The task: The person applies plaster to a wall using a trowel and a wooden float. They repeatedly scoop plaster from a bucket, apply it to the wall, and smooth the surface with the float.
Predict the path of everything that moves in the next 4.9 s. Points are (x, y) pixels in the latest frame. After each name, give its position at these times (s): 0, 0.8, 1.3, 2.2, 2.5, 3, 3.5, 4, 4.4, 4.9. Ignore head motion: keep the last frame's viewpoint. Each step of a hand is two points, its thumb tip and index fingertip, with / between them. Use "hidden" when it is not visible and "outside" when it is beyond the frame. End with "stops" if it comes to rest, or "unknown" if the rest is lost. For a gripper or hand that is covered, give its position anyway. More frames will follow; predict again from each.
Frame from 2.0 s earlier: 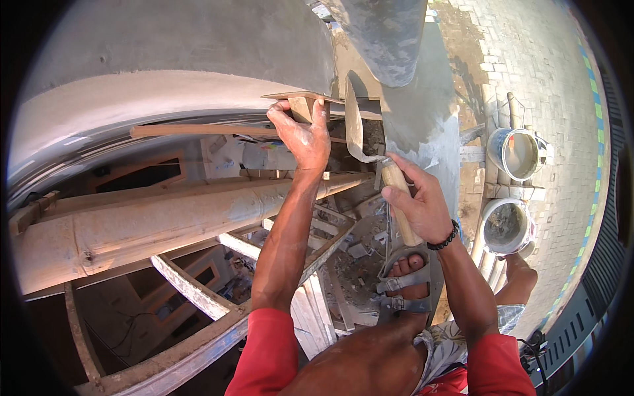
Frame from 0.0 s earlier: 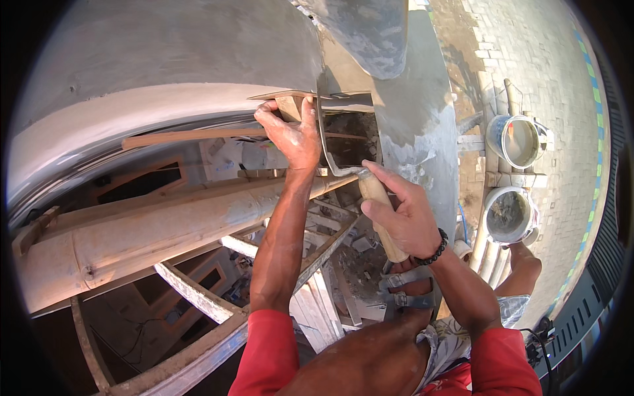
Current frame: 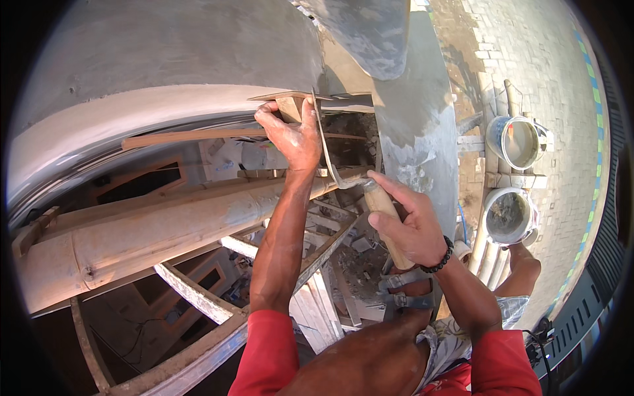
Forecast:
pointed steel trowel with wooden handle: (345, 184) (359, 133) (365, 161) (361, 167) (357, 150) (344, 160) (347, 156) (329, 180) (347, 155) (356, 160)
right hand: (372, 212)/(372, 174) (392, 158)/(381, 130) (395, 190)/(387, 158) (391, 200)/(386, 169) (386, 179)/(381, 149) (373, 192)/(373, 154) (373, 191)/(374, 157) (354, 219)/(360, 177) (374, 187)/(373, 155) (384, 196)/(382, 164)

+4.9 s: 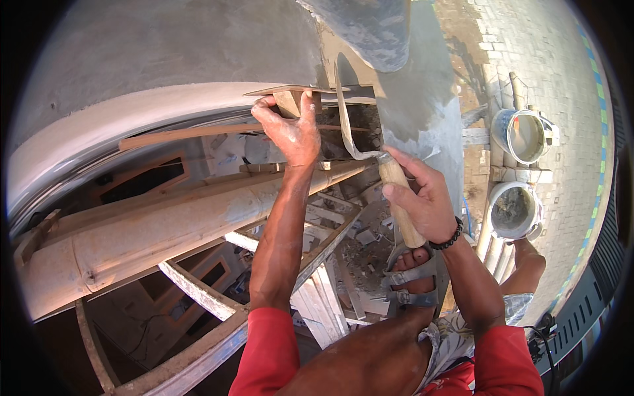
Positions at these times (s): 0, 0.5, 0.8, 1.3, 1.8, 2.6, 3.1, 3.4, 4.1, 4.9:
pointed steel trowel with wooden handle: (358, 155) (348, 177) (335, 168) (355, 130) (359, 139) (361, 137) (345, 145) (355, 154) (343, 144) (384, 172)
right hand: (387, 193)/(384, 159) (377, 211)/(378, 170) (368, 202)/(370, 159) (386, 163)/(381, 133) (391, 177)/(387, 138) (393, 168)/(390, 134) (372, 177)/(373, 140) (381, 189)/(382, 151) (370, 182)/(371, 142) (409, 210)/(411, 170)

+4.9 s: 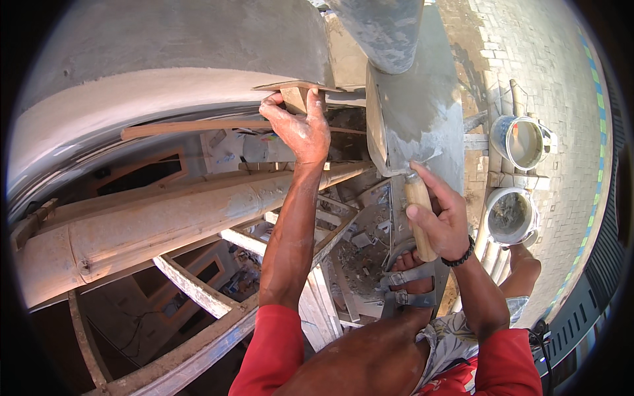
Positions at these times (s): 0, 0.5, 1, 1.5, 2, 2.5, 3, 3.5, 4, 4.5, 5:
pointed steel trowel with wooden handle: (387, 171) (401, 180) (452, 190) (442, 194) (445, 191) (441, 188) (442, 185) (442, 184) (438, 185) (438, 187) (443, 183)
wooden plastering float: (295, 92) (246, 118) (337, 99) (339, 94) (333, 88) (326, 86) (325, 94) (310, 92) (322, 86) stops
left hand: (316, 91)/(284, 98) (263, 107)/(240, 126) (349, 111)/(325, 110) (350, 97)/(332, 94) (342, 92)/(330, 87) (342, 90)/(326, 83) (341, 98)/(324, 92) (324, 94)/(309, 90) (336, 91)/(321, 83) (337, 89)/(325, 85) (338, 94)/(321, 89)
right hand: (412, 210)/(414, 171) (423, 217)/(424, 177) (468, 248)/(475, 197) (455, 253)/(464, 206) (456, 247)/(466, 200) (451, 242)/(463, 195) (453, 238)/(464, 191) (453, 237)/(464, 189) (449, 239)/(460, 192) (450, 240)/(462, 193) (454, 236)/(465, 190)

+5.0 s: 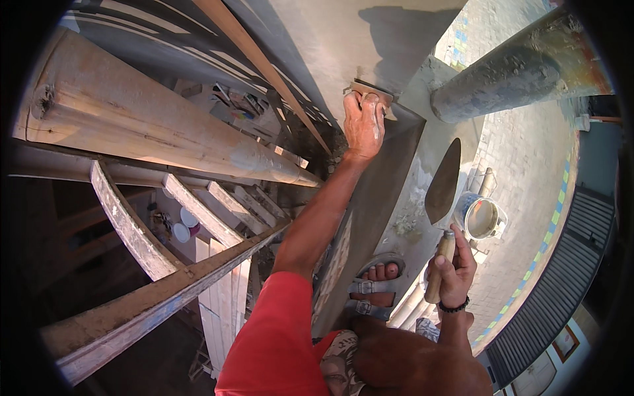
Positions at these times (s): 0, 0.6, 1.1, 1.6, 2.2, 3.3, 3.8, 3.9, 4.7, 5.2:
pointed steel trowel with wooden handle: (439, 215) (493, 265) (454, 286) (462, 269) (479, 233) (476, 218) stops
wooden plastering float: (372, 97) (316, 175) (314, 182) (364, 193) (405, 223) (418, 146) (405, 134) (405, 134) (398, 133) (408, 136)
left hand: (378, 107)/(373, 95) (307, 167)/(297, 162) (296, 181)/(309, 169) (360, 210)/(354, 180) (393, 229)/(393, 198) (348, 219)/(340, 205) (345, 222)/(341, 211) (345, 221)/(341, 210) (347, 217)/(343, 205) (350, 217)/(346, 202)
right hand: (442, 256)/(452, 226) (484, 290)/(485, 283) (451, 287)/(449, 288) (449, 283)/(448, 283) (479, 248)/(481, 246) (426, 162)/(429, 140) (411, 145)/(420, 125) (410, 144)/(420, 125) (406, 139)/(418, 120) (413, 149)/(425, 131)

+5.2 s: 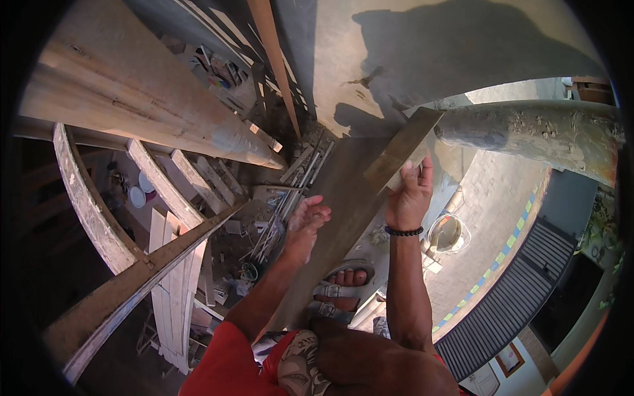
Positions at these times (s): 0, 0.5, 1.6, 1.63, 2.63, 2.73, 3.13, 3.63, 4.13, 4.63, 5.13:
wooden plastering float: (403, 148) (394, 143) (344, 108) (344, 104) (319, 143) (358, 181) (411, 150) (400, 140) (394, 141) (367, 159) (342, 108)
left hand: (324, 216)/(321, 199) (321, 216)/(317, 200) (288, 212)/(284, 202) (288, 213)/(284, 203) (300, 211)/(298, 198) (307, 214)/(305, 201) (323, 220)/(320, 206) (314, 216)/(311, 203) (315, 214)/(312, 201) (313, 210)/(310, 200) (284, 205)/(281, 194)
right hand: (408, 164)/(420, 147) (404, 152)/(418, 136) (340, 112)/(374, 115) (340, 108)/(374, 113) (324, 159)/(348, 128) (368, 192)/(382, 158) (425, 160)/(431, 131) (412, 143)/(420, 116) (410, 140)/(417, 113) (372, 170)/(398, 149) (341, 119)/(372, 117)

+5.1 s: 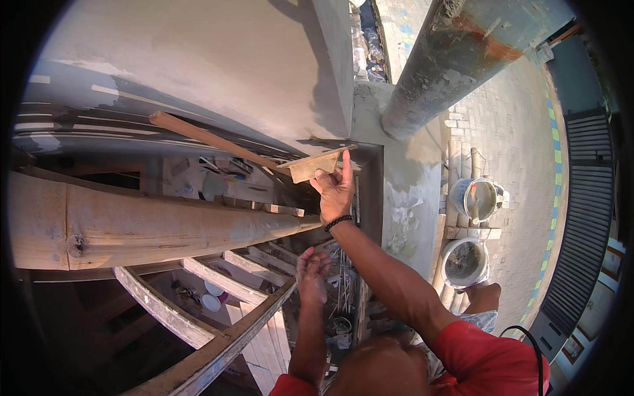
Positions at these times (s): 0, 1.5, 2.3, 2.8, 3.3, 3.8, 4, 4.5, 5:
wooden plastering float: (315, 162) (294, 168) (396, 222) (415, 220) (392, 246) (302, 218) (313, 187) (344, 146) (334, 152)
left hand: (316, 256)/(312, 249) (321, 255)/(319, 248) (353, 239)/(350, 229) (366, 235)/(360, 218) (364, 269)/(373, 238) (313, 223)/(290, 216) (329, 192)/(312, 187) (353, 153)/(343, 148) (340, 160)/(333, 154)
right hand: (317, 172)/(343, 153) (299, 174)/(323, 152) (413, 225)/(396, 209) (431, 222)/(420, 193) (408, 241)/(387, 238) (402, 251)/(391, 243) (428, 243)/(420, 233) (448, 237)/(442, 227) (442, 235)/(437, 226)

